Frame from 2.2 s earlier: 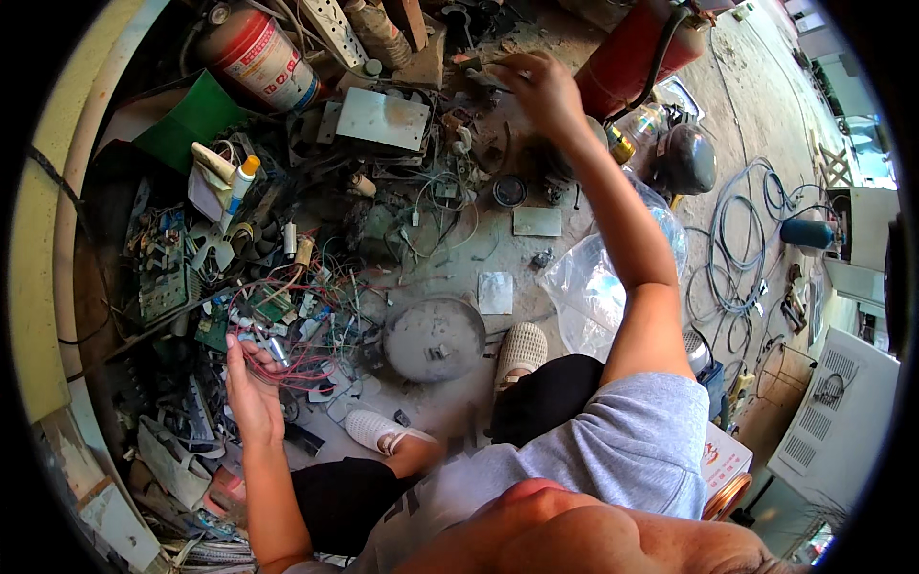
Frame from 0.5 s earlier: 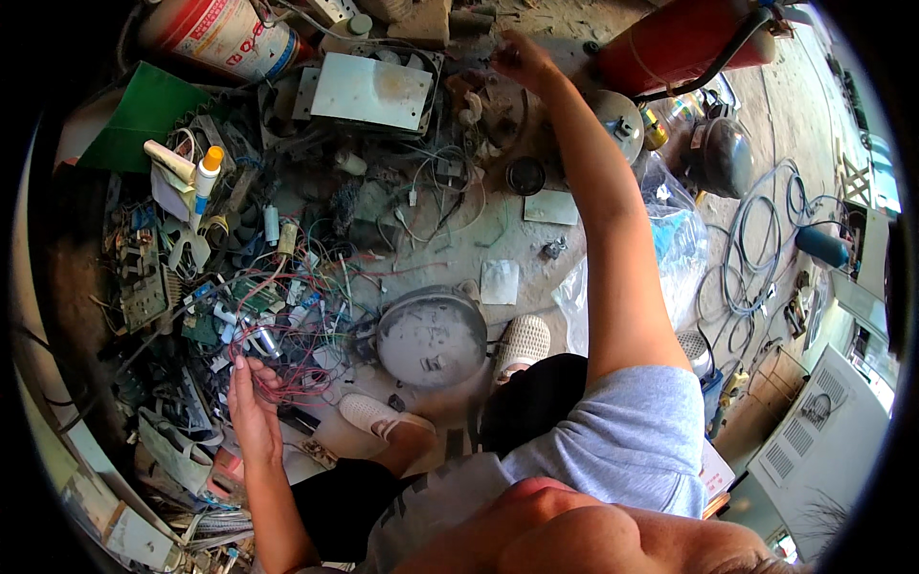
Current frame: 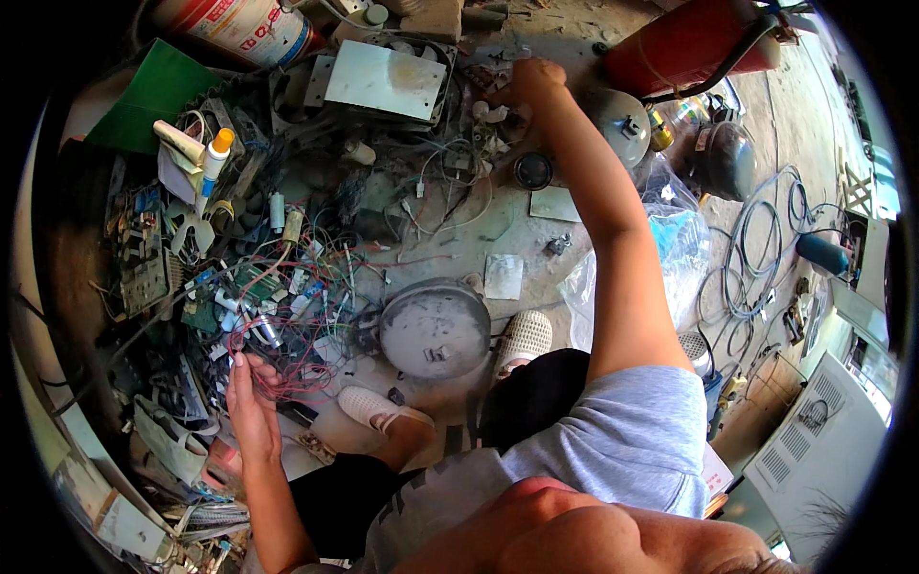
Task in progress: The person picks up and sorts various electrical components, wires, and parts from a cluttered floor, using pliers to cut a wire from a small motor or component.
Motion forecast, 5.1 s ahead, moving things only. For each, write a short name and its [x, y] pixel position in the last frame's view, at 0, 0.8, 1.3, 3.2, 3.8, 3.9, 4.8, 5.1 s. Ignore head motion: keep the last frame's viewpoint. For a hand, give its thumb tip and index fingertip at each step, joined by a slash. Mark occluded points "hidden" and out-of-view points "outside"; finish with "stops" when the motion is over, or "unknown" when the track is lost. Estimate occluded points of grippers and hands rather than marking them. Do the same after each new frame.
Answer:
bundle of red wires: [276, 369] [276, 373] [275, 377] [273, 389] [276, 390] [275, 395] stops
left hand: [234, 357]/[255, 362] [235, 365]/[255, 367] [235, 369]/[256, 371] [233, 377]/[254, 380] [233, 378]/[255, 380] [234, 386]/[255, 387] [234, 390]/[254, 390] [233, 396]/[254, 395]
right hand: [508, 87]/[513, 75] [502, 60]/[509, 73] [479, 50]/[494, 62] [509, 75]/[520, 63] [545, 101]/[551, 95] [526, 106]/[533, 100] [492, 92]/[511, 86] [521, 83]/[527, 74]

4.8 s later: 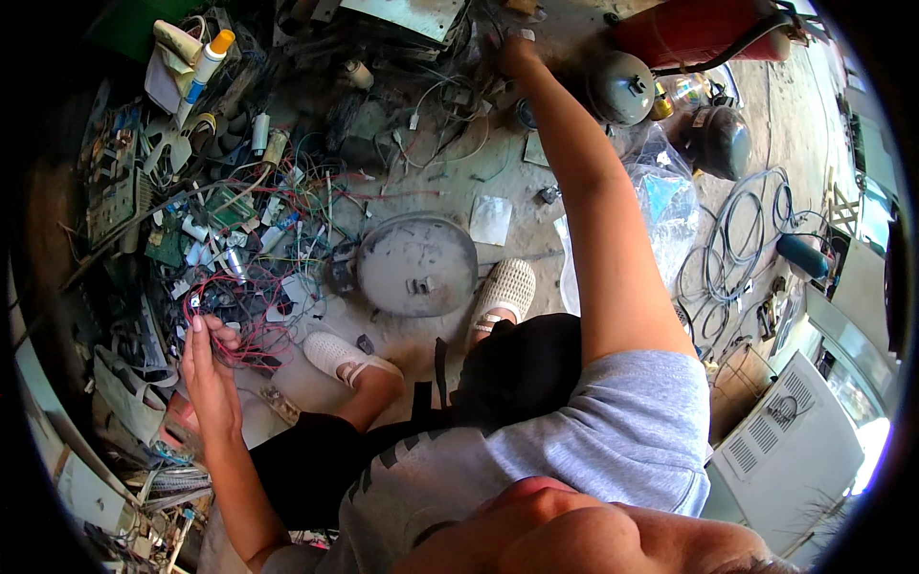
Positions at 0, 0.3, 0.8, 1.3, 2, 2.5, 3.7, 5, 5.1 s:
bundle of red wires: [235, 330] [235, 336] [226, 329] [230, 330] [243, 306] [233, 328] [268, 317] [230, 314] [227, 316]
short grey cable piece: hidden hidden hidden [432, 149] [281, 308] [242, 275] hidden hidden hidden
thin green wire: hidden hidden hidden hidden hidden hidden [291, 303] [232, 285] [229, 288]
left hand: [191, 322]/[214, 324] [190, 329]/[213, 331] [185, 321]/[209, 323] [190, 322]/[213, 320] [256, 320]/[260, 309] [250, 331]/[251, 324] [279, 324]/[286, 312] [241, 316]/[251, 318] [239, 316]/[250, 315]
right hand: [488, 45]/[507, 43] [521, 37]/[528, 30] [553, 23]/[553, 15] [445, 159]/[434, 154] [295, 296]/[281, 298] [444, 114]/[439, 106] [302, 328]/[305, 325] [410, 144]/[411, 163] [411, 139]/[409, 160]

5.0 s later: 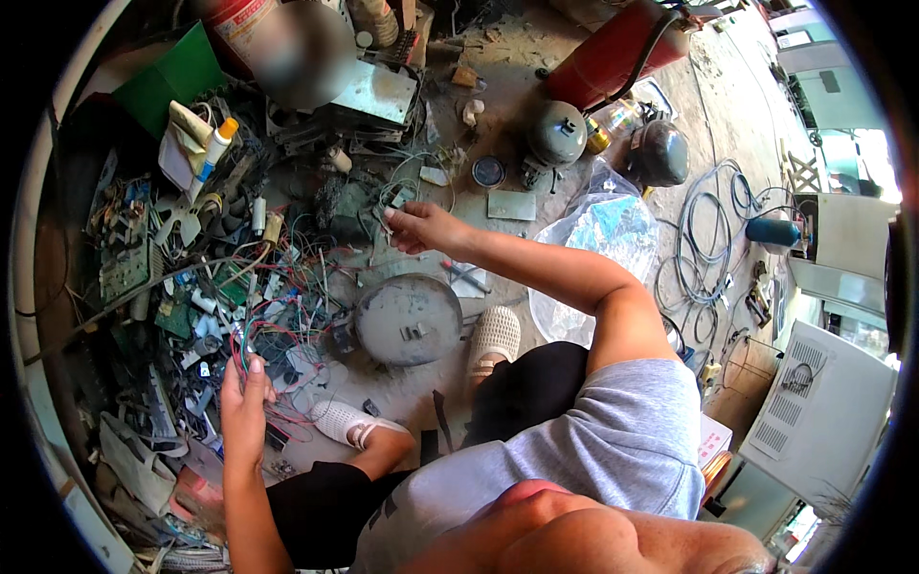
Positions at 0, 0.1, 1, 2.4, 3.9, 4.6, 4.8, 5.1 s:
bundle of red wires: [244, 359] [241, 360] [245, 360] [244, 358] [240, 321] [289, 297] [283, 291] [283, 291]
small metal component with coiled white cable: [402, 197] [402, 197] [402, 197] [402, 197] [402, 197] [387, 185] [355, 203] [279, 265]
thin green wire: [246, 333] [243, 336] [246, 338] [251, 335] [247, 303] hidden hidden hidden
small round brown part: hidden hidden [462, 75] [470, 104] hidden hidden hidden hidden
left hand: [254, 359]/[262, 365] [252, 359]/[261, 362] [255, 361]/[263, 366] [258, 368]/[263, 358] [249, 329]/[243, 318] [278, 308]/[260, 289] [298, 269]/[294, 259] [268, 257]/[275, 245]
right hand: [389, 212]/[392, 230] [389, 208]/[390, 228] [477, 67]/[460, 74] [472, 99]/[467, 95] [417, 148]/[412, 139] [409, 170]/[394, 166] [375, 187]/[359, 185] [313, 217]/[296, 224]

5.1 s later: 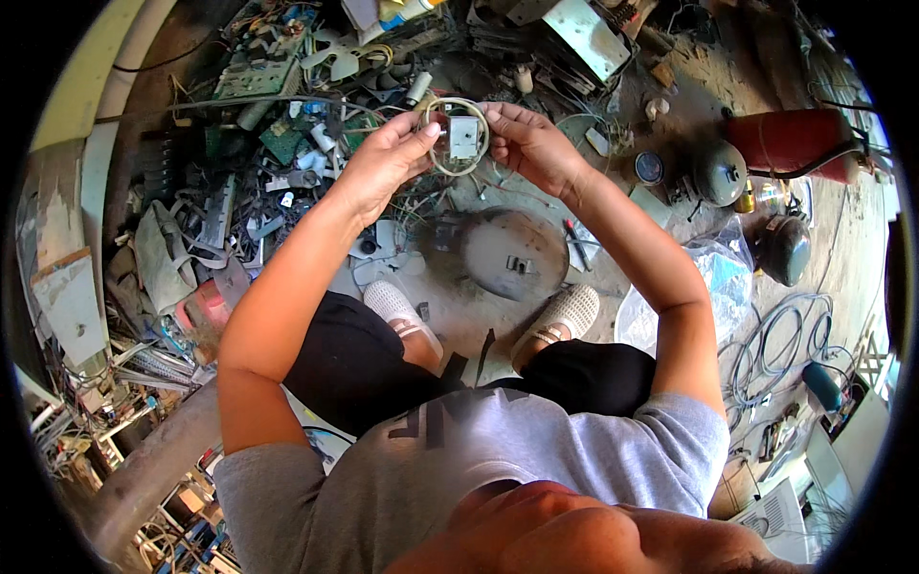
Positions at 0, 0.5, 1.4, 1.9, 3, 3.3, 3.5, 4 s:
small metal component with coiled white cable: [462, 136] [331, 114] [342, 79] [337, 97] [362, 111] [374, 102] [386, 130] [366, 143]
left hand: [436, 126]/[441, 120] [341, 115]/[345, 111] [275, 132]/[289, 131] [271, 136]/[283, 131] [321, 158]/[344, 155] [292, 147]/[317, 154] [222, 143]/[246, 138] [175, 172]/[227, 103]
right hand: [493, 115]/[472, 112] [386, 82]/[384, 92] [386, 62]/[381, 58] [388, 76]/[388, 55] [402, 94]/[401, 82] [411, 96]/[413, 79] [425, 124]/[419, 110] [403, 129]/[386, 123]

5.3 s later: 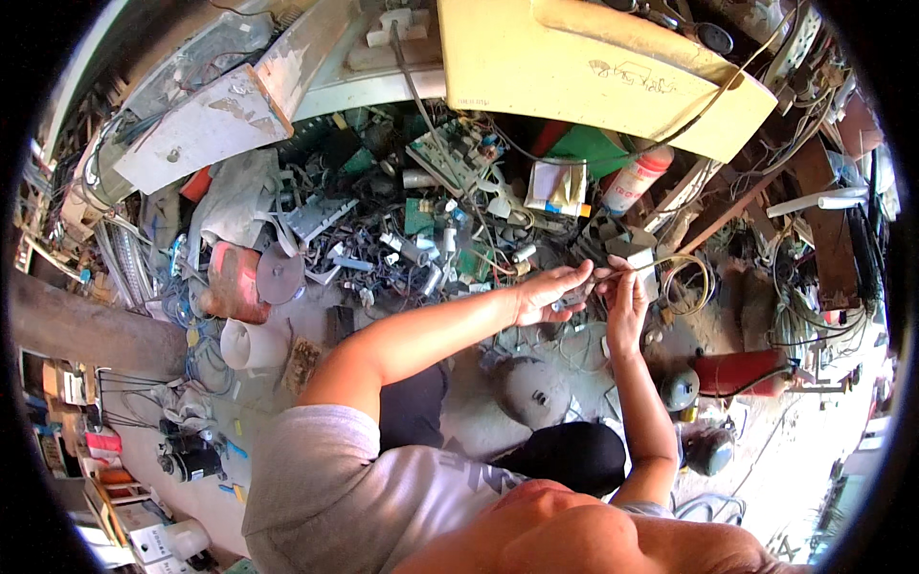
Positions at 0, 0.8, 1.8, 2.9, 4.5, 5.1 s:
small metal component with coiled white cable: [593, 280] [572, 280] [559, 282] [570, 334] [692, 412] [789, 332]
pliers with yellow and black handles: hidden hidden hidden hidden [853, 251] [875, 358]
left hand: [588, 265]/[590, 285] [586, 286]/[583, 279] [563, 300]/[565, 298] [563, 355]/[564, 348] [715, 419]/[702, 391] [815, 355]/[786, 316]
right hand: [632, 271]/[611, 261] [647, 262]/[629, 249] [573, 271]/[573, 275] [578, 336]/[583, 330] [854, 269]/[858, 259] [865, 369]/[852, 372]

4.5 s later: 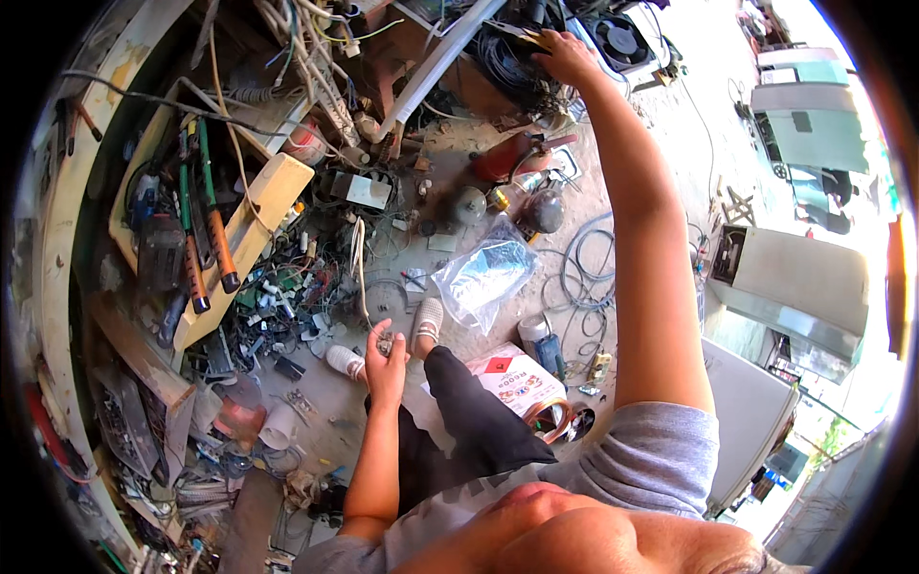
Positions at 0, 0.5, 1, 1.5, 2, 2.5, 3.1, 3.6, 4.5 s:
small metal component with coiled white cable: [385, 344] [355, 351] [327, 394] [307, 411] [296, 414] [299, 413] [321, 407] [309, 416] [315, 419]
pliers with yellow and black handles: [528, 37] [532, 211] [394, 398] [349, 407] [342, 405] [336, 419] [347, 417] [335, 444] [347, 409]
left hand: [400, 335]/[391, 322] [372, 352]/[363, 323] [339, 398]/[313, 363] [319, 417]/[283, 376] [274, 408]/[294, 391] [286, 375]/[314, 403] [312, 380]/[321, 392] [299, 379]/[312, 395] [296, 386]/[316, 400]
right hand: [535, 57]/[544, 35] [507, 241]/[508, 231] [404, 424]/[399, 394] [389, 424]/[368, 392] [370, 417]/[356, 395] [363, 420]/[349, 406] [367, 430]/[363, 412] [338, 466]/[335, 463] [376, 424]/[352, 393]

